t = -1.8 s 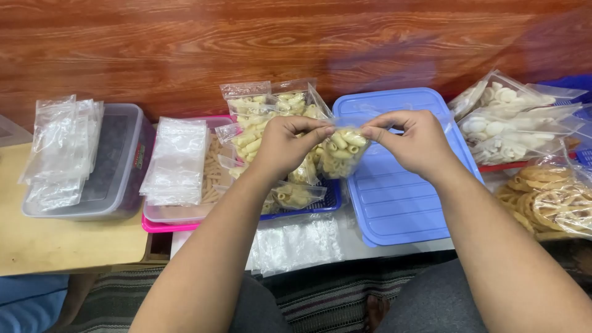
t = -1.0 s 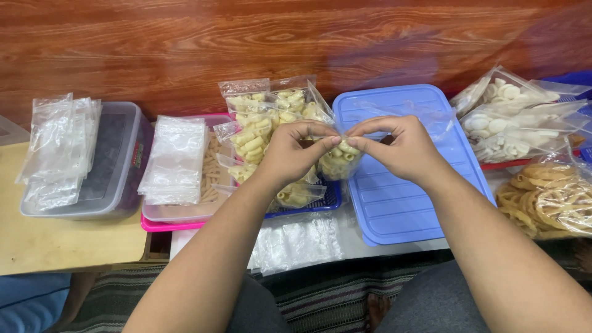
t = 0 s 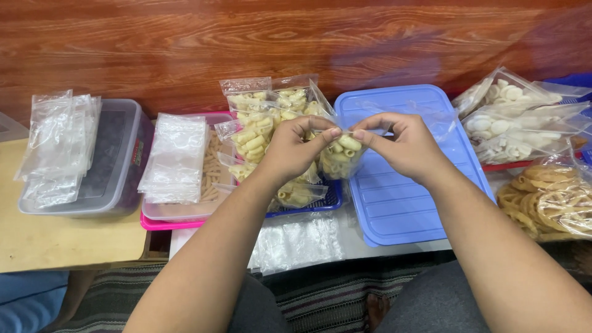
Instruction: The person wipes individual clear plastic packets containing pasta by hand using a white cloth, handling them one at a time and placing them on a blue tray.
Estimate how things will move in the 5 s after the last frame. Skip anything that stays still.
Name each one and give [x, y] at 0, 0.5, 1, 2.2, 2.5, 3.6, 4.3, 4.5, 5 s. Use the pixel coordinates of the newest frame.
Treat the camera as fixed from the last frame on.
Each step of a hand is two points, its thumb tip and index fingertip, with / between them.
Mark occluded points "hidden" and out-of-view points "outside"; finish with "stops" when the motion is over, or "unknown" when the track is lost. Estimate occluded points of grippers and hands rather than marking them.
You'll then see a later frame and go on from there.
clear packet of tube pasta: [340, 154] [361, 134] [383, 137] [366, 140] stops
white wiping cloth: hidden hidden hidden [205, 253] [205, 253] [205, 253] [218, 249] [221, 248] [212, 245]
left hand: [336, 131]/[337, 126] [319, 114]/[319, 101] [315, 132]/[313, 118] [212, 243]/[203, 254] [188, 264]/[191, 245] [195, 256]/[193, 241] [208, 248]/[207, 242] [205, 236]/[208, 239] [198, 237]/[203, 237]
right hand: [354, 133]/[353, 129] [387, 104]/[386, 108] [417, 104]/[421, 105] [296, 247]/[300, 251] [274, 287]/[279, 281] [250, 278]/[251, 273] [243, 279]/[234, 262] [235, 274]/[235, 243] [216, 244]/[222, 245]

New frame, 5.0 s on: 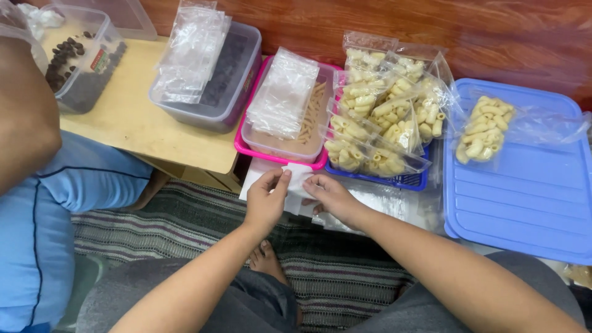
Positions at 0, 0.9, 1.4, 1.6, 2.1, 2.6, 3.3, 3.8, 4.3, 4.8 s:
white wiping cloth: [297, 183] [301, 177] [299, 174] [284, 177] [252, 167] [272, 186] [286, 194] [293, 196] [284, 200] [275, 197]
left hand: [288, 172]/[289, 174] [271, 161]/[280, 164] [267, 161]/[275, 162] [246, 157]/[257, 158] [194, 146]/[208, 149] [255, 160]/[249, 162] [254, 164]/[250, 175] [272, 183]/[258, 172] [268, 201]/[251, 193] [267, 198]/[252, 198]
right hand: [303, 184]/[303, 188] [309, 198]/[322, 168] [324, 179]/[325, 171] [325, 178]/[323, 170] [304, 195]/[305, 176] [303, 206]/[305, 188] [322, 201]/[334, 203] [333, 205]/[343, 208] [326, 208]/[334, 203] [305, 222]/[304, 214]

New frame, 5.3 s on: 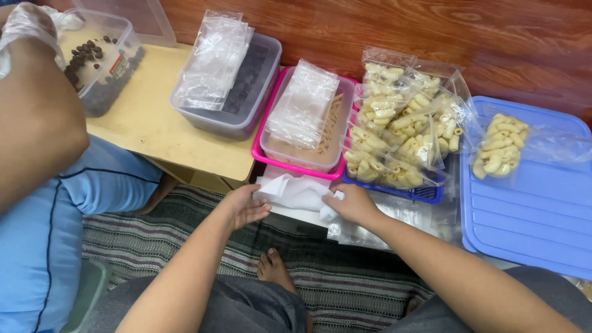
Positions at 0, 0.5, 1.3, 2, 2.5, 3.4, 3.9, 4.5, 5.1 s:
white wiping cloth: [298, 194] [308, 195] [347, 208] [369, 210] [421, 207] [485, 154] [464, 150] [462, 152] [452, 150]
left hand: [259, 182]/[255, 194] [281, 199]/[276, 203] [346, 221]/[345, 197] [363, 192]/[366, 194] [429, 183]/[426, 184] [478, 79]/[462, 96] [466, 149]/[454, 128] [443, 140]/[455, 118] [445, 136]/[456, 118]
right hand: [324, 196]/[329, 194] [330, 191]/[337, 189] [356, 187]/[345, 193] [377, 219]/[383, 198] [418, 208]/[411, 198] [490, 141]/[470, 138] [470, 156]/[457, 129] [469, 153]/[467, 139] [495, 192]/[502, 120]

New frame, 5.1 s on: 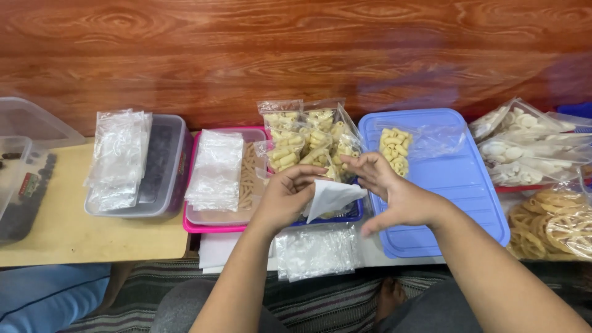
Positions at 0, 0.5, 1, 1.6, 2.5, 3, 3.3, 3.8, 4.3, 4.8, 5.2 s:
white wiping cloth: [330, 197] [350, 212] [343, 212] [359, 182] [337, 162] [337, 175] [335, 172] [339, 172] [338, 174] [384, 165] [385, 170]
clear packet of tube pasta: [324, 206] [324, 206] [324, 204] [326, 176] [330, 185] [334, 193] [329, 176] [329, 177] [338, 189] [336, 179] [332, 177]
left hand: [320, 187]/[326, 169] [320, 204]/[321, 183] [319, 201]/[317, 198] [332, 198]/[321, 159] [342, 212]/[311, 160] [353, 217]/[343, 157] [343, 203]/[317, 141] [336, 204]/[315, 143] [326, 174]/[315, 158] [315, 170]/[302, 148] [311, 167]/[297, 149]
right hand: [358, 235]/[355, 166] [353, 219]/[345, 213] [344, 216]/[337, 213] [367, 173]/[364, 165] [339, 195]/[323, 170] [341, 184]/[341, 153] [338, 185]/[339, 151] [339, 188]/[339, 156] [344, 187]/[333, 168] [386, 172]/[381, 161] [392, 172]/[381, 162]

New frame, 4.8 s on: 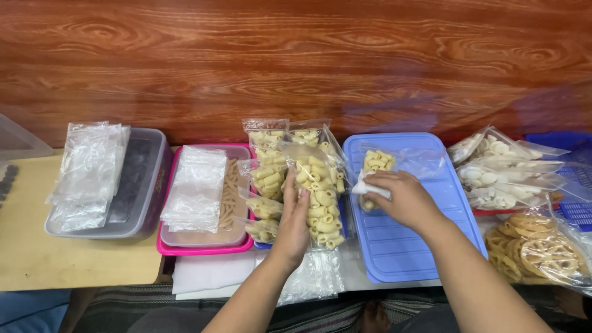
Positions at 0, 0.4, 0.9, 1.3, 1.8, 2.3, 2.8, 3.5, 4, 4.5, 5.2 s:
white wiping cloth: [367, 187] [369, 192] [362, 184] [318, 205] [320, 204] [315, 211] [313, 213] [343, 179] [338, 183] [329, 193] [313, 213]
clear packet of tube pasta: [320, 200] [315, 198] [321, 200] [311, 190] [310, 190] [313, 193] [316, 197] [336, 229] [332, 218] [321, 207] [299, 192]
left hand: [299, 192]/[287, 168] [296, 189]/[282, 169] [304, 192]/[290, 171] [299, 188]/[294, 165] [305, 191]/[296, 170] [305, 195]/[297, 177] [296, 189]/[301, 171] [332, 205]/[337, 186] [325, 202]/[324, 180] [311, 194]/[308, 180] [284, 187]/[272, 176]
right hand: [370, 194]/[365, 182] [375, 194]/[365, 183] [360, 184]/[363, 165] [322, 232]/[315, 203] [315, 221]/[321, 181] [303, 238]/[318, 189] [299, 249]/[317, 196] [338, 191]/[336, 163] [326, 200]/[340, 165] [321, 213]/[333, 174] [300, 277]/[310, 198]

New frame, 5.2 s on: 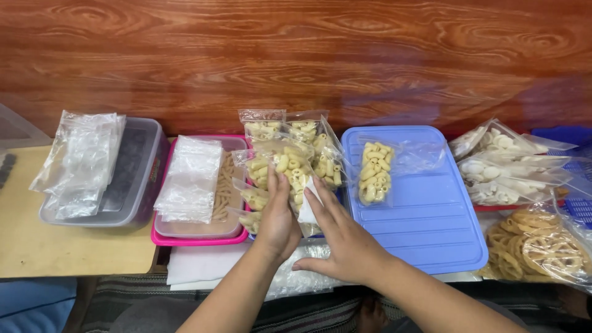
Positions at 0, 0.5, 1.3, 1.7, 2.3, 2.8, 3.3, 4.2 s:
white wiping cloth: [308, 204] [360, 175] [324, 216] [318, 210] [314, 197] [338, 172] [334, 183] [317, 207]
clear packet of tube pasta: [295, 183] [316, 165] [311, 188] [314, 188] [318, 212] [332, 228] [339, 235] [307, 184]
left hand: [279, 178]/[269, 167] [314, 175]/[297, 175] [315, 199]/[313, 179] [302, 188]/[291, 168] [307, 198]/[304, 177] [322, 200]/[327, 180] [324, 202]/[327, 184] [298, 180]/[294, 159]
right hand: [294, 269]/[305, 189] [347, 188]/[345, 169] [315, 237]/[330, 182] [321, 223]/[315, 188] [317, 215]/[312, 180] [332, 181]/[331, 149] [331, 193]/[331, 159] [303, 229]/[314, 177]

